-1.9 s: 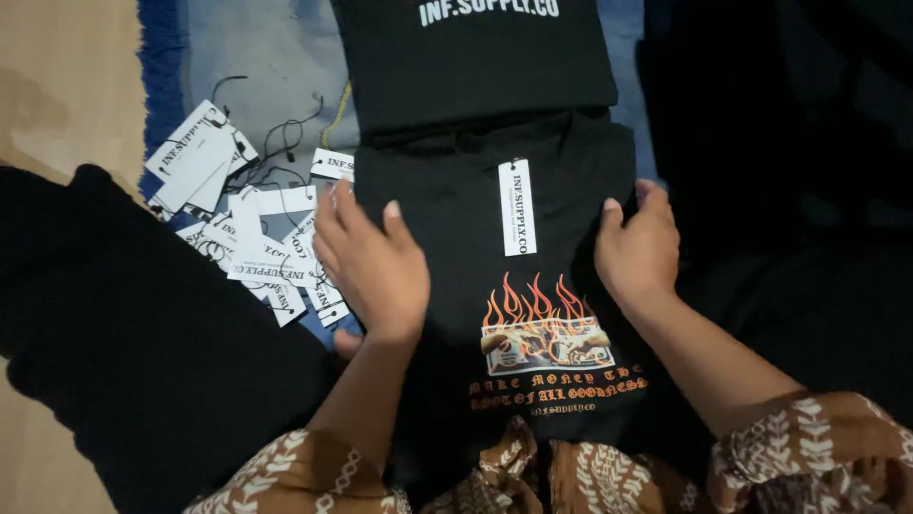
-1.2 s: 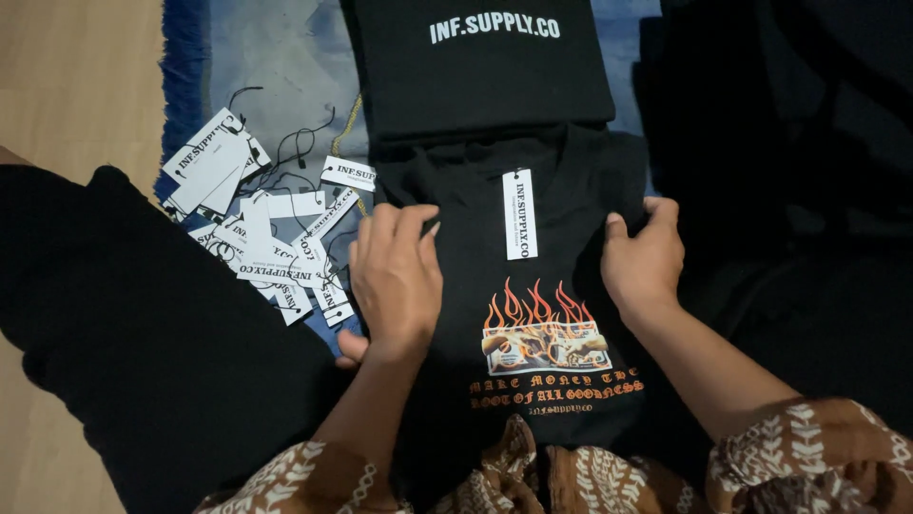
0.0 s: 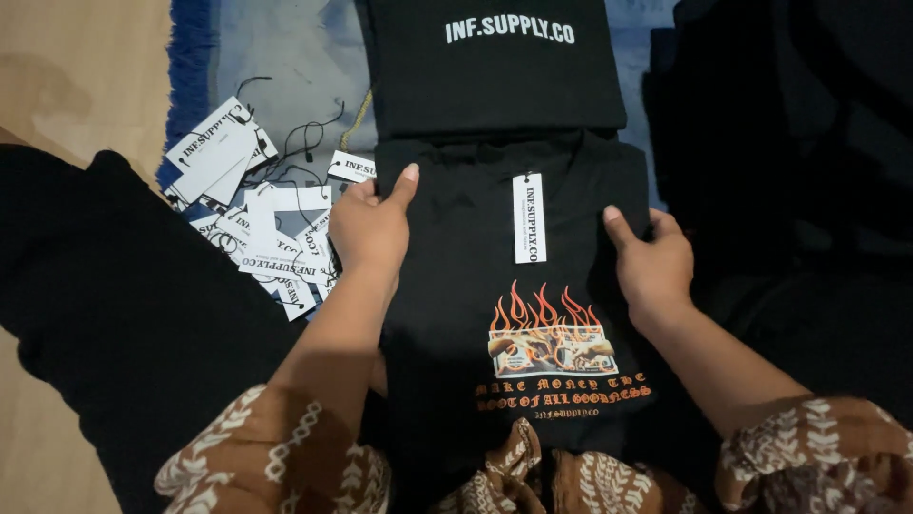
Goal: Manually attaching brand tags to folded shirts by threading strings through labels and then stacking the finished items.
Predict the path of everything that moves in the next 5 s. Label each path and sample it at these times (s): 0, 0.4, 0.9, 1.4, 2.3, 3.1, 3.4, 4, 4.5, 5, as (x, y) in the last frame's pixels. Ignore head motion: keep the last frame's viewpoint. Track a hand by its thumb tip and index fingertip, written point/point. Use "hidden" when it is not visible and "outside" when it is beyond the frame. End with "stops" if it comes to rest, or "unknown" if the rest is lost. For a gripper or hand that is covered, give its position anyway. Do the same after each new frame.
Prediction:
folded black T-shirt with flame print: (525, 300) (528, 295) (532, 289) (529, 294) (513, 278) (503, 239) (493, 188) (515, 65) (523, 40) (497, 46)
left hand: (412, 174)/(384, 189) (437, 197)/(417, 178) (430, 216)/(413, 192) (447, 150)/(423, 150) (393, 103)/(394, 118) (377, 164)/(367, 168) (366, 99)/(349, 100) outside (382, 38)/outside (384, 88)/(379, 9)
right hand: (607, 214)/(635, 217) (616, 211)/(630, 207) (625, 193)/(650, 195) (624, 180)/(638, 174) (603, 177)/(617, 135) (591, 183)/(607, 155) (598, 127)/(619, 109) (647, 48)/outside (660, 53)/outside (619, 115)/(617, 61)

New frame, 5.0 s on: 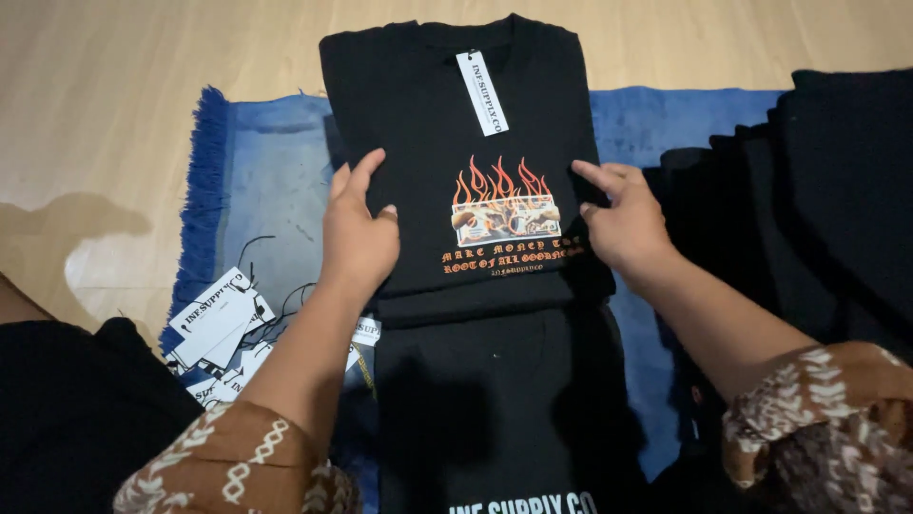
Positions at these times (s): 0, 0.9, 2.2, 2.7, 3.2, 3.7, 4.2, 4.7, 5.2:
left hand: (387, 207)/(382, 151) (431, 315)/(385, 291) (443, 321)/(424, 280) (425, 308)/(427, 295) (348, 339)/(342, 330) (480, 312)/(481, 316) (494, 327)/(491, 331) (351, 324)/(340, 298) (342, 338)/(318, 343)
right hand: (585, 210)/(576, 168) (555, 308)/(600, 289) (549, 321)/(556, 257) (510, 335)/(500, 300) (510, 337)/(500, 303) (509, 338)/(507, 282) (516, 328)/(515, 326) stops

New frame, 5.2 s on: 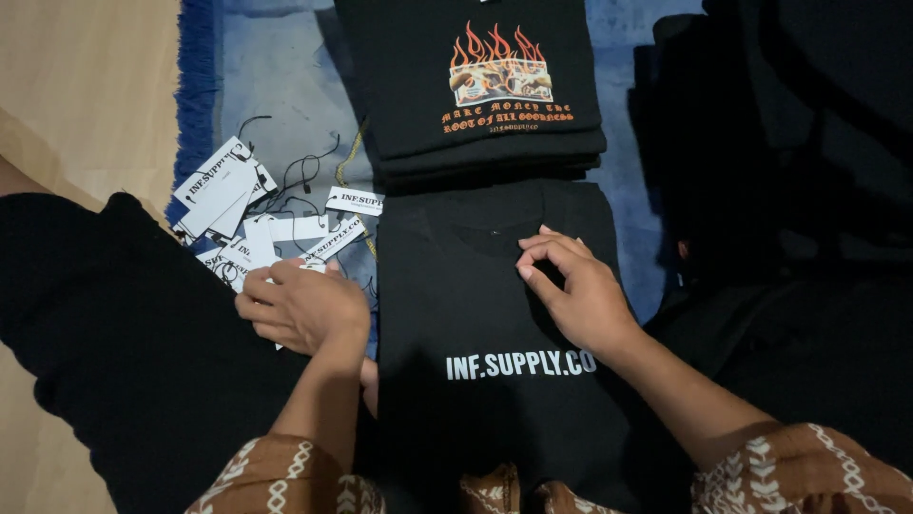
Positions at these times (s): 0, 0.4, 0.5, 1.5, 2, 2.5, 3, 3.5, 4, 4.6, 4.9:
white INF.SUPPLY.CO hang tag: hidden hidden hidden (443, 241) (500, 270) (504, 271) (466, 226) (425, 270) (388, 295) stops
left hand: (327, 268)/(300, 274) (322, 238)/(273, 233) (323, 229)/(265, 232) (408, 201)/(441, 212) (494, 250)/(494, 252) (502, 247)/(498, 248) (426, 225)/(420, 223) (402, 229)/(420, 226) (426, 223)/(427, 194) (537, 272)/(526, 252) (517, 256)/(515, 257)
right hand: (527, 272)/(521, 271) (526, 272)/(521, 271) (525, 272)/(522, 269) (523, 272)/(524, 261) (522, 280)/(524, 272) (525, 274)/(530, 277) (545, 255)/(544, 261) (560, 249)/(558, 250) (560, 254)/(550, 249) (547, 270)/(540, 246) (543, 269)/(542, 246)

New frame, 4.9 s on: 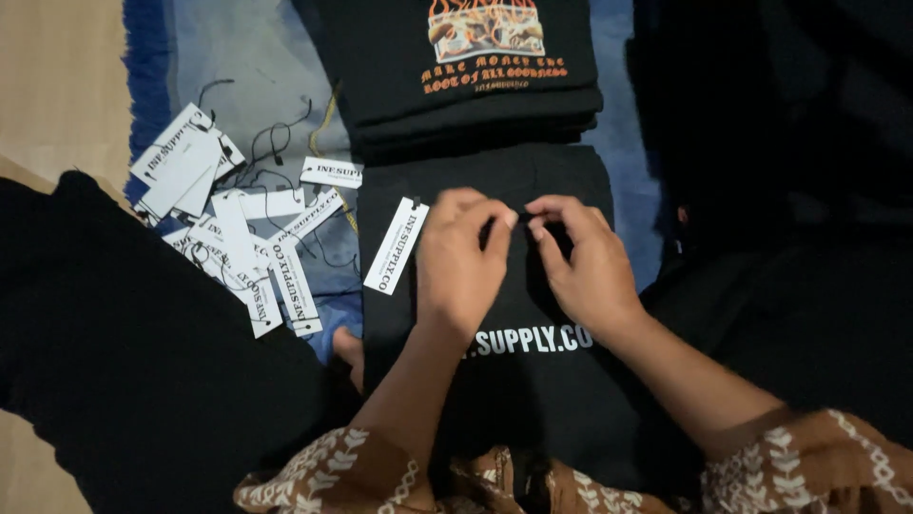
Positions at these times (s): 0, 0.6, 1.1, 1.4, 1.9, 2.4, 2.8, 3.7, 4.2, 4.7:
left hand: (509, 223)/(507, 223) (484, 217)/(486, 218) (475, 225)/(483, 222) (471, 236)/(477, 235) (478, 218)/(484, 215) (484, 207)/(486, 204) (484, 219)/(488, 224) (491, 221)/(492, 222) (495, 219)/(492, 216) (498, 220)/(497, 221)
right hand: (536, 235)/(534, 212) (514, 219)/(518, 208) (507, 223)/(507, 218) (513, 229)/(506, 225) (513, 226)/(513, 222) (513, 229)/(513, 222) (514, 227)/(514, 220) (511, 228)/(513, 221) (514, 229)/(514, 220) (518, 230)/(516, 220)

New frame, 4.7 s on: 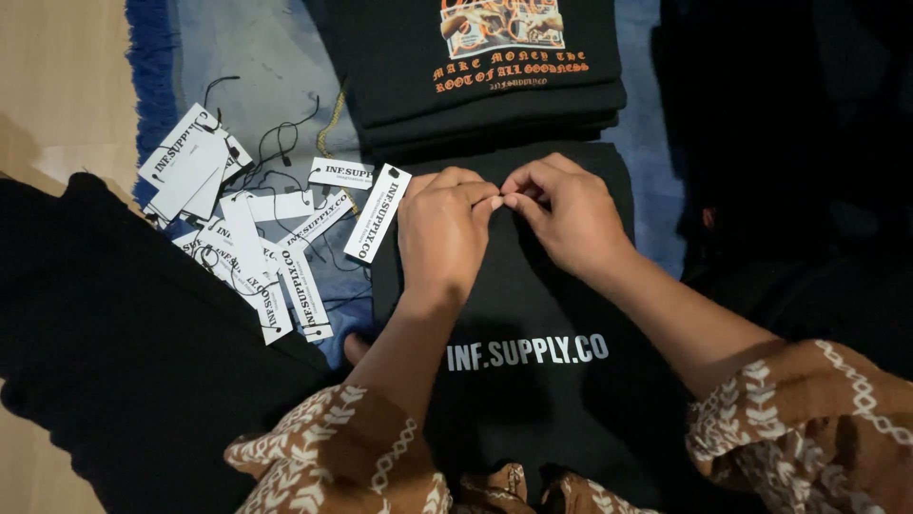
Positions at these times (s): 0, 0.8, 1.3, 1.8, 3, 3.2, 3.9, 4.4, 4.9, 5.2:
white INF.SUPPLY.CO hang tag: (378, 213) (378, 213) (378, 213) (378, 213) (378, 213) (378, 213) (378, 213) (428, 206) (485, 221) (485, 214)
left hand: (496, 196)/(496, 197) (497, 199)/(490, 186) (496, 200)/(492, 197) (487, 201)/(490, 200) (492, 209)/(491, 194) (487, 209)/(492, 206) (484, 206)/(488, 208) (480, 201)/(480, 200) (480, 196)/(459, 155) (496, 222)/(490, 190)
right hand: (516, 203)/(514, 195) (514, 198)/(514, 192) (515, 200)/(513, 196) (515, 199)/(512, 195) (513, 204)/(514, 195) (510, 206)/(514, 200) (553, 167)/(549, 159) (618, 157)/(611, 161) (524, 213)/(533, 205) (537, 204)/(540, 198)

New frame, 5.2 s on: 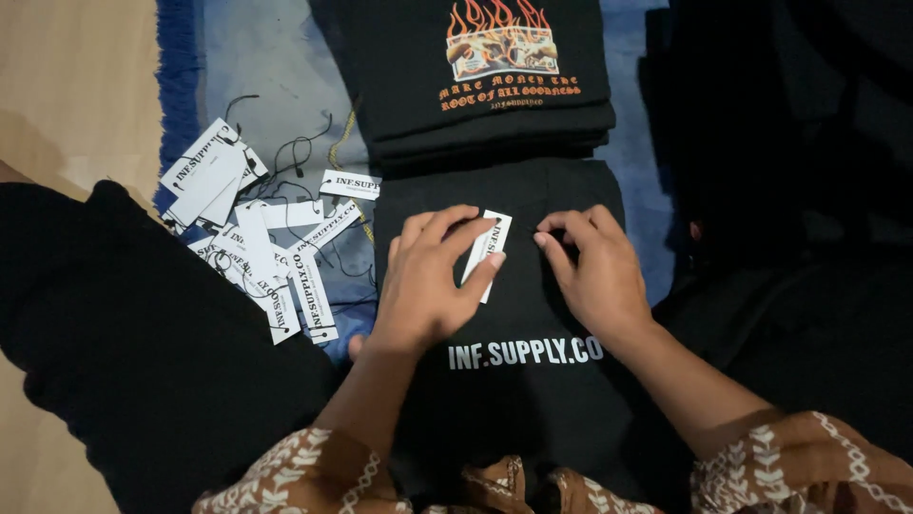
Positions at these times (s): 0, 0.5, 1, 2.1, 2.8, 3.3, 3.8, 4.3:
white INF.SUPPLY.CO hang tag: (485, 257) (485, 257) (488, 256) (491, 231) (494, 232) (494, 233) (491, 230) (492, 224)
left hand: (497, 264)/(492, 227) (517, 289)/(499, 228) (500, 320)/(496, 216) (499, 244)/(496, 218) (495, 245)/(496, 219) (495, 244)/(495, 221) (484, 239)/(495, 218) (475, 231)/(496, 218)
right hand: (543, 242)/(546, 235) (538, 246)/(549, 240) (549, 232)/(560, 241) (533, 242)/(517, 231) (501, 273)/(518, 264) (496, 272)/(519, 266) (487, 268)/(508, 265) (485, 272)/(503, 262)

